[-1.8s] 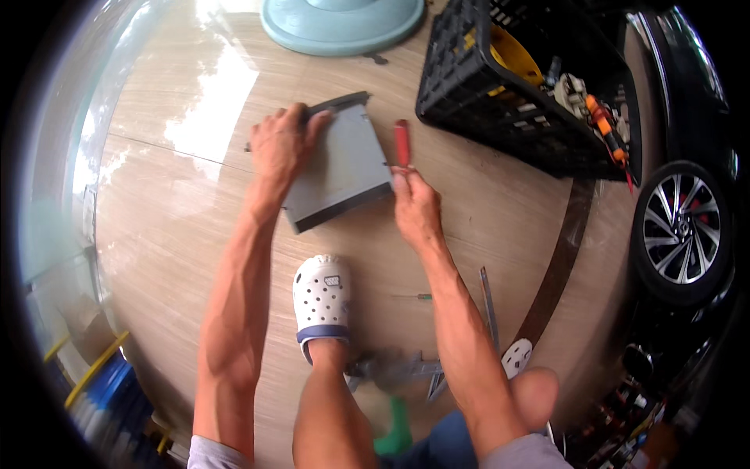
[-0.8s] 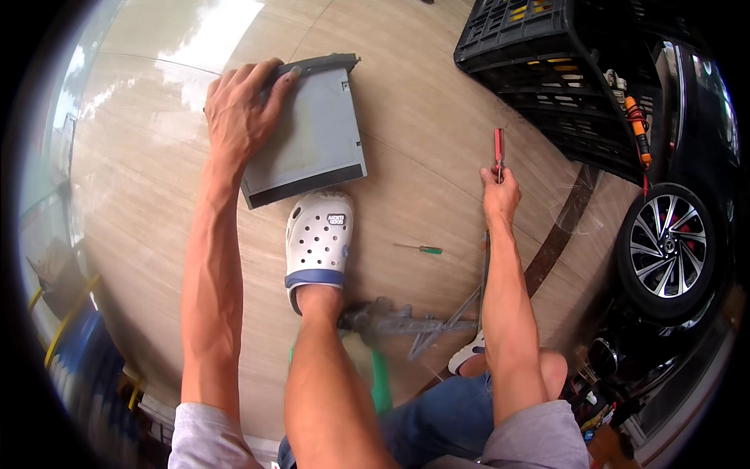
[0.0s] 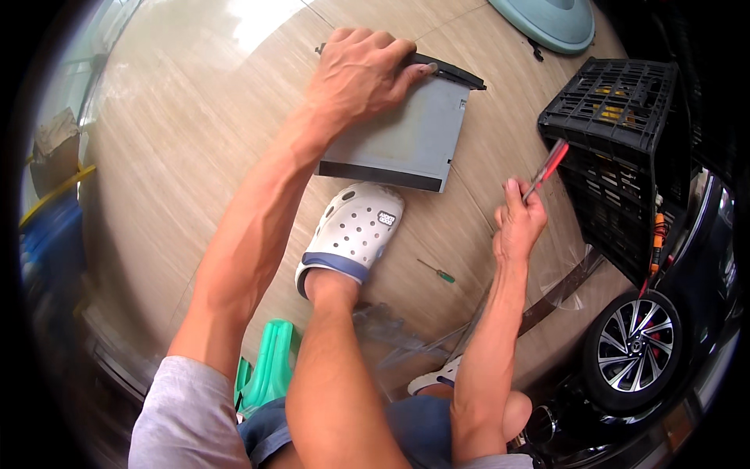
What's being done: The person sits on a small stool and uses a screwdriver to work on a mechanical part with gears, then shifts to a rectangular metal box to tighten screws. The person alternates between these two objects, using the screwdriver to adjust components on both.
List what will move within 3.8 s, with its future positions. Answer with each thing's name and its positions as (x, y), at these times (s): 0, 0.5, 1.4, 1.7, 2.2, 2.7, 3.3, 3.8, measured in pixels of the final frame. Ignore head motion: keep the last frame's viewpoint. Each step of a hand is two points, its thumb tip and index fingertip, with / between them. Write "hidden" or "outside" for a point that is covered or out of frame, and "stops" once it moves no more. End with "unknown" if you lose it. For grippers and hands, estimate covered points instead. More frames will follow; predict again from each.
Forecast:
red-handled screwdriver: (537, 181) (503, 106) (499, 105) (500, 106) (500, 103) (500, 102) (578, 137) (561, 133)
left hand: (419, 67)/(405, 49) (430, 70)/(409, 52) (436, 64)/(405, 55) (435, 63)/(406, 54) (433, 69)/(426, 51) (429, 88)/(437, 62) (449, 144)/(452, 130) (456, 132)/(460, 113)
right hand: (511, 181)/(509, 180) (478, 106)/(475, 107) (479, 102)/(474, 115) (480, 101)/(477, 116) (477, 101)/(476, 112) (487, 97)/(475, 107) (566, 119)/(549, 121) (536, 109)/(533, 112)

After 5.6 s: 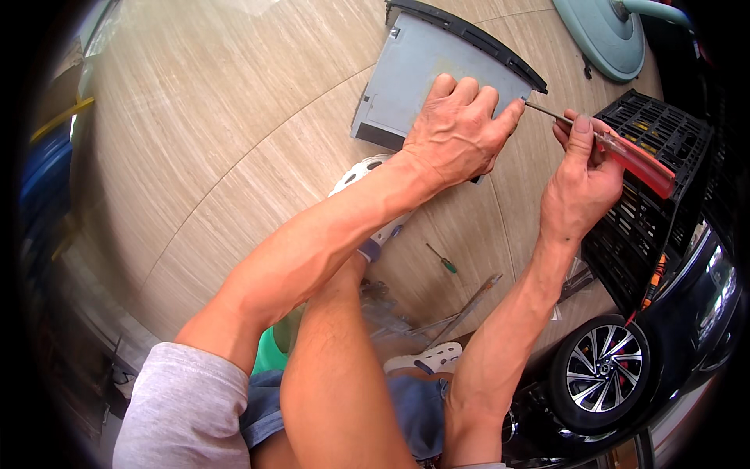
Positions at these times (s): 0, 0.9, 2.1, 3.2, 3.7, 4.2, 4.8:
red-handled screwdriver: (605, 141) (607, 131) (628, 210) (582, 185) (584, 183) (582, 179) (583, 175)
right hand: (584, 115)/(580, 115) (574, 99)/(573, 103) (633, 179)/(598, 163) (567, 138)/(558, 134) (566, 135)/(558, 132) (563, 132)/(556, 130) (559, 127)/(555, 126)

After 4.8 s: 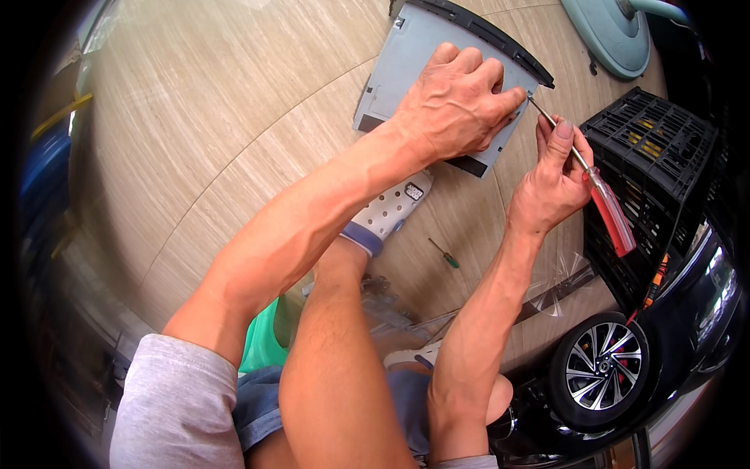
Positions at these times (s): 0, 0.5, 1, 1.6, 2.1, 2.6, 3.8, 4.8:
red-handled screwdriver: (588, 171) (608, 140) (612, 106) hidden hidden hidden hidden hidden
grey rectangular metal box (car stereo unit): (448, 84) (447, 85) (468, 157) stops
left hand: (508, 112)/(517, 98) (505, 108)/(517, 97) (537, 90)/(552, 69) (677, 124)/(676, 82) (656, 60)/(643, 26) (695, 70)/(682, 43) (682, 65)/(669, 48) (672, 63)/(659, 49)
right hand: (565, 122)/(560, 121) (572, 100)/(565, 104) (560, 82)/(566, 94) (564, 96)/(559, 84) (573, 104)/(576, 99) (565, 100)/(575, 97) (578, 103)/(581, 96) (559, 88)/(569, 82)

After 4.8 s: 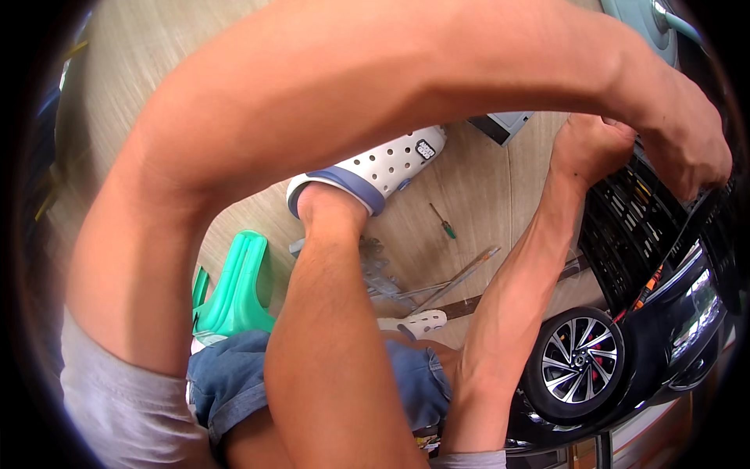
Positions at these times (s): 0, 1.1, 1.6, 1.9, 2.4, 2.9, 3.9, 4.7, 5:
red-handled screwdriver: hidden (619, 117) (630, 150) (632, 146) (628, 135) (630, 126) (622, 114) (614, 105) (658, 212)
left hand: (705, 86)/(693, 69) (666, 69)/(647, 56) (585, 85)/(578, 75) (541, 148)/(537, 137) (583, 199)/(597, 176) (695, 223)/(695, 188) (691, 195)/(685, 181) (681, 181)/(678, 167) (638, 230)/(666, 175)
right hand: (593, 74)/(603, 72) (594, 82)/(582, 87) (612, 97)/(596, 93) (607, 95)/(594, 95) (593, 82)/(586, 84) (593, 82)/(585, 82) (589, 77)/(585, 76) (579, 68)/(576, 69) (650, 184)/(650, 160)

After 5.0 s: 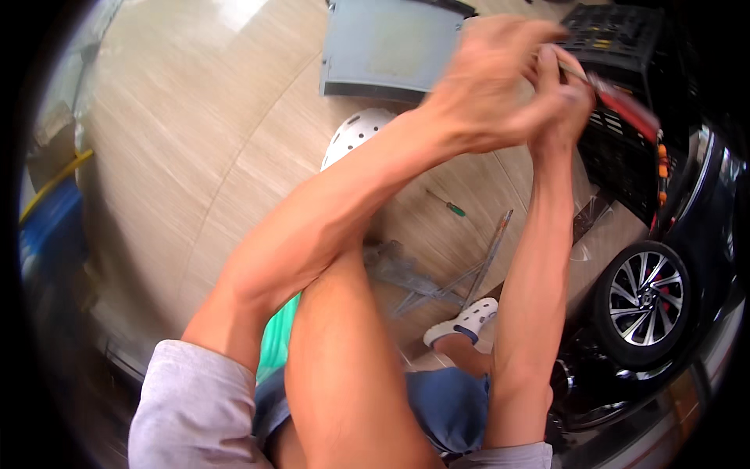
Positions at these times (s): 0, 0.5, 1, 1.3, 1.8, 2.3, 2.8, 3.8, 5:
red-handled screwdriver: (592, 81) (486, 277) (581, 349) (580, 431) (563, 450) (557, 440) (536, 453) outside outside
geared window regulator with motor and metal arms: (416, 281) (416, 281) (416, 281) (416, 281) (416, 281) (406, 296) (442, 326) (489, 451) outside
left hand: (564, 96)/(553, 39) (225, 207)/(223, 193) unknown
right hand: (567, 63)/(555, 46) (469, 264)/(470, 257) (589, 352)/(579, 323) (574, 445)/(582, 408) (580, 462)/(579, 438) (575, 447)/(569, 431) (553, 460)/(551, 444) outside/(575, 461) outside

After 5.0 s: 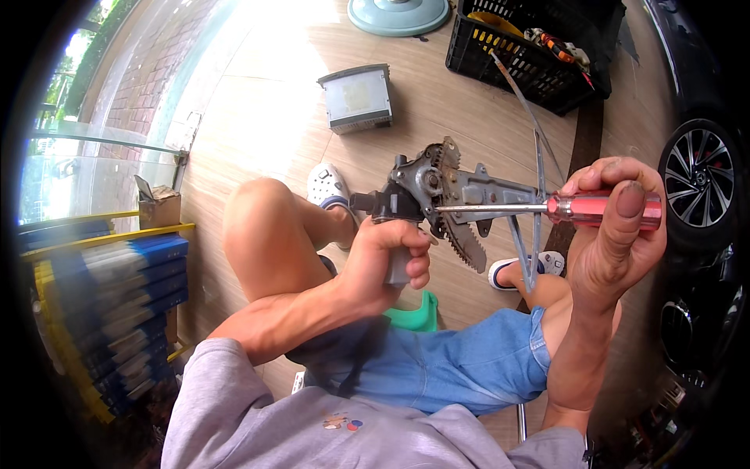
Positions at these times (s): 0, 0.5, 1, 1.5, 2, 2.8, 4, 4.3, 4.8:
red-handled screwdriver: (551, 209) (534, 197) (542, 191) (541, 192) (538, 193) (530, 194) (529, 193) (523, 193) (517, 193)
geared window regulator with motor and metal arms: (469, 193) (459, 183) (460, 182) (459, 185) (457, 181) (443, 184) (455, 189) (451, 188) (442, 188)
left hand: (419, 231)/(412, 246) (423, 223)/(416, 243) (428, 223)/(421, 241) (431, 227)/(424, 240) (431, 224)/(424, 235) (424, 226)/(419, 237) (425, 232)/(418, 241) (423, 231)/(414, 239) (416, 230)/(411, 237)
right hand: (628, 197)/(610, 165) (596, 169)/(585, 162) (611, 163)/(593, 155) (608, 163)/(595, 154) (602, 157)/(590, 158) (570, 153)/(568, 182) (580, 157)/(568, 141) (582, 151)/(569, 138) (573, 149)/(557, 139)

